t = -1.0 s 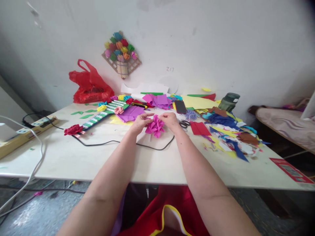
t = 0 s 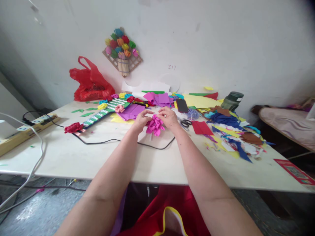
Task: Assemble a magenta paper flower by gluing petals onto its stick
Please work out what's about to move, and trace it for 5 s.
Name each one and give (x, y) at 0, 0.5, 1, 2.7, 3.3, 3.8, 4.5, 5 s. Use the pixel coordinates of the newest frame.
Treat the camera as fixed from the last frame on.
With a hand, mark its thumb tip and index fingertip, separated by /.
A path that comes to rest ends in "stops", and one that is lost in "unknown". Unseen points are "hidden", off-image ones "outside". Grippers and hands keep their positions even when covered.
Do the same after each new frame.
thin wooden stick: hidden hidden hidden (174, 116) (160, 117) (159, 119) (157, 119) (156, 117)
left hand: (153, 120)/(153, 114) (153, 119)/(151, 116) (155, 119)/(152, 121) (151, 116)/(148, 118) (154, 118)/(151, 120) (155, 118)/(153, 120) stops
right hand: (157, 115)/(157, 117) (156, 115)/(157, 118) (156, 116)/(156, 117) (176, 124)/(177, 121) (161, 115)/(161, 120) (158, 116)/(157, 120) (158, 118)/(155, 115) (157, 119)/(154, 117)

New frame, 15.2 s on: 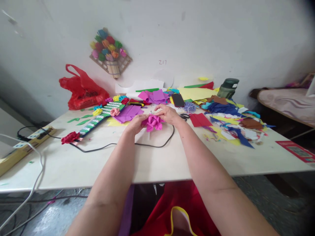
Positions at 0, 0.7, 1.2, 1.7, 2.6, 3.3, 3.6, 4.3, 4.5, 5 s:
magenta paper flower: (154, 123) (153, 122) (153, 122) (151, 120) (149, 117) (147, 115) (146, 114) (147, 116) stops
white hot glue gun: hidden hidden hidden (162, 120) (162, 120) (159, 119) (167, 110) (161, 105) (160, 107) (159, 108)
thin wooden stick: hidden hidden hidden (157, 113) (166, 112) hidden hidden hidden hidden hidden
left hand: (150, 116)/(151, 117) (152, 117)/(152, 120) (152, 116)/(151, 120) (149, 114)/(148, 119) (146, 110)/(145, 116) (143, 108)/(142, 115) (141, 108)/(140, 116) (142, 110)/(143, 116) stops
right hand: (158, 116)/(154, 117) (159, 116)/(154, 117) (158, 116)/(154, 116) (161, 114)/(158, 113) (167, 116)/(165, 113) (163, 121)/(160, 117) (168, 113)/(169, 112) (159, 113)/(164, 114) stops

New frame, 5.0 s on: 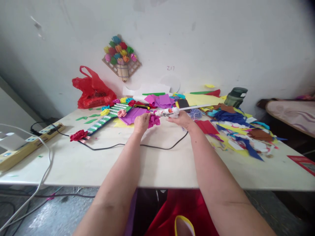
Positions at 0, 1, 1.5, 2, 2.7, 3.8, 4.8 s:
magenta paper flower: (154, 120) (154, 121) (154, 121) (153, 120) (143, 113) (156, 120) (157, 122)
white hot glue gun: (167, 112) (166, 113) (165, 113) (165, 112) (162, 120) (169, 127) (169, 127)
thin wooden stick: hidden hidden hidden hidden hidden (176, 116) (169, 115)
left hand: (150, 114)/(150, 118) (150, 114)/(150, 120) (150, 114)/(151, 119) (149, 114)/(150, 120) (136, 107)/(135, 117) (153, 112)/(151, 120) (154, 114)/(153, 121)
right hand: (167, 120)/(168, 119) (165, 120)/(166, 117) (165, 119)/(166, 116) (165, 119)/(166, 116) (166, 125)/(163, 119) (178, 118)/(177, 117) (170, 116)/(170, 118)

